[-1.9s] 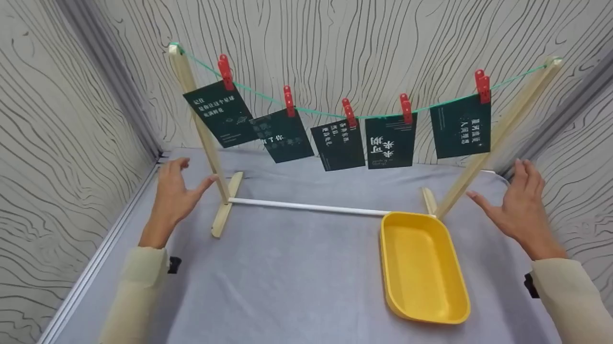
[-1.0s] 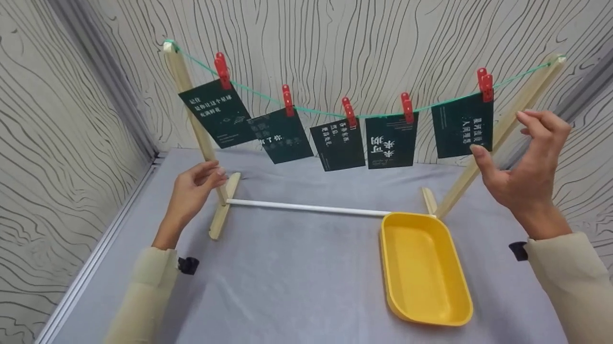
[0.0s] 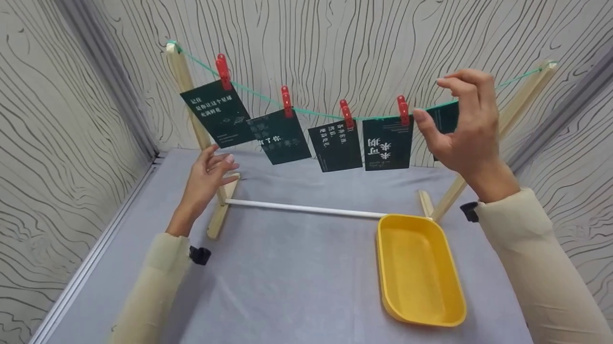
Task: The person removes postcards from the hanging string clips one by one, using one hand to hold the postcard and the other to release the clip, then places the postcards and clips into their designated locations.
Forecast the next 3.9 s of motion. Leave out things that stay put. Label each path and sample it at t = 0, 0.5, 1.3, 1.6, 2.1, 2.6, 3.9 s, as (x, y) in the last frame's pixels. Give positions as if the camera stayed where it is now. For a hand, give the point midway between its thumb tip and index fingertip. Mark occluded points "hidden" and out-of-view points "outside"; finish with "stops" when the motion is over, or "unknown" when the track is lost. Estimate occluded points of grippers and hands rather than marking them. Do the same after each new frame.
left hand: (234, 158) (241, 152) (237, 146) stops
right hand: (434, 104) (382, 90) (309, 77) (297, 77) (280, 80) (261, 77) (231, 69)

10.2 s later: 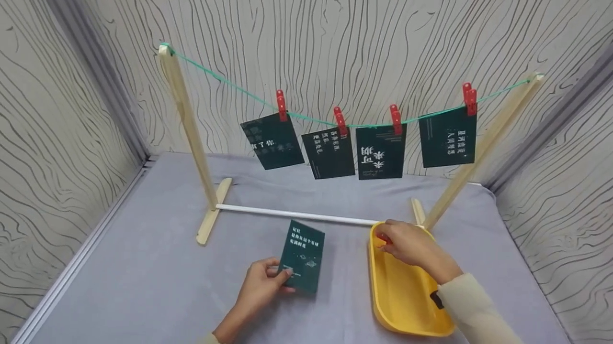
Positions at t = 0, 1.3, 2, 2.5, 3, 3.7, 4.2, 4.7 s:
dark green postcard with planet drawing: (302, 256) (323, 270) stops
left hand: (299, 276) (324, 288) (323, 284) (319, 285) (318, 287) (315, 289) stops

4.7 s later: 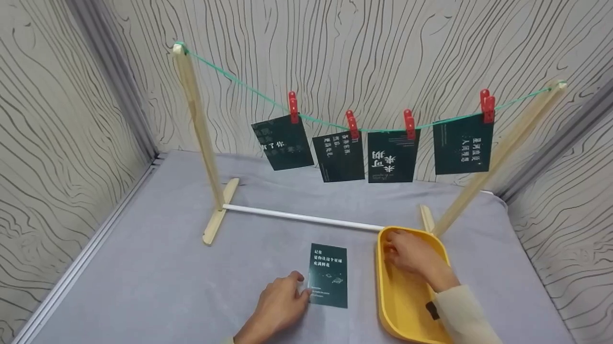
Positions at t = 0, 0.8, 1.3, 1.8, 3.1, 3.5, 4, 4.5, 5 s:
left hand: (315, 293) (308, 282) (303, 272) (297, 260) (285, 221) (283, 208) (283, 195) (278, 183) (284, 175)
right hand: (392, 256) (388, 246) (383, 235) (371, 224) (345, 182) (346, 160) (344, 142) (334, 131) (323, 120)

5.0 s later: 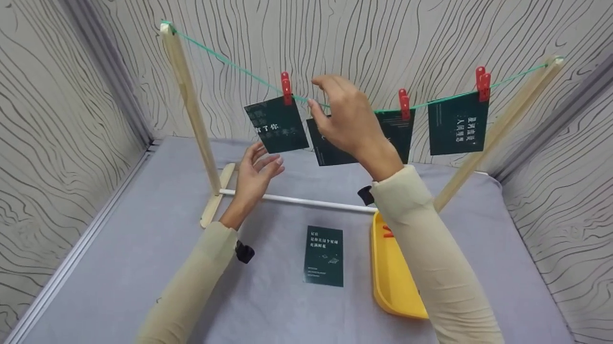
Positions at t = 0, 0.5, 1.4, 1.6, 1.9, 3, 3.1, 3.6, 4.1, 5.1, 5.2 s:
dark green postcard with faded lettering: (277, 124) (277, 124) (280, 126) (282, 126) (281, 129) (280, 132) (280, 132) (279, 131) (276, 132) (273, 143) (273, 142)
left hand: (280, 159) (285, 150) (285, 156) (286, 157) (286, 159) (283, 160) (282, 160) (282, 160) (279, 163) (276, 172) (276, 173)
right hand: (317, 101) (301, 93) (291, 88) (291, 88) (290, 87) (286, 95) (287, 95) (290, 93) (296, 87) stops

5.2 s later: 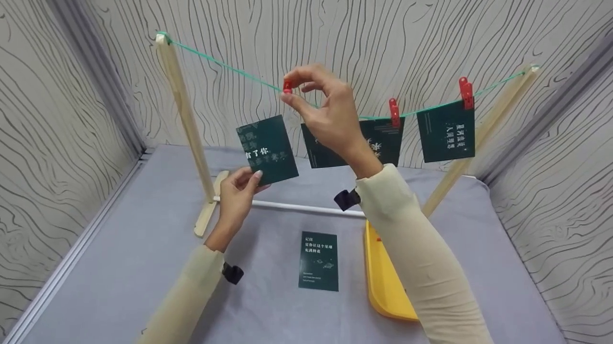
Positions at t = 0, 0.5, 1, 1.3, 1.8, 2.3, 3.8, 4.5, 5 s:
dark green postcard with faded lettering: (267, 150) (276, 162) (292, 188) (302, 208) (309, 235) (318, 254) (319, 260) stops
red clothespin: (287, 91) (289, 116) (316, 160) (334, 185) (370, 212) (382, 245) (383, 245) (380, 245) (384, 249)
left hand: (270, 180) (278, 190) (290, 214) (298, 232) (305, 253) (316, 271) (312, 268) (303, 247) (302, 234)
right hand: (290, 97) (292, 125) (318, 169) (336, 194) (370, 221) (385, 259) (388, 255) (389, 253) (388, 234)

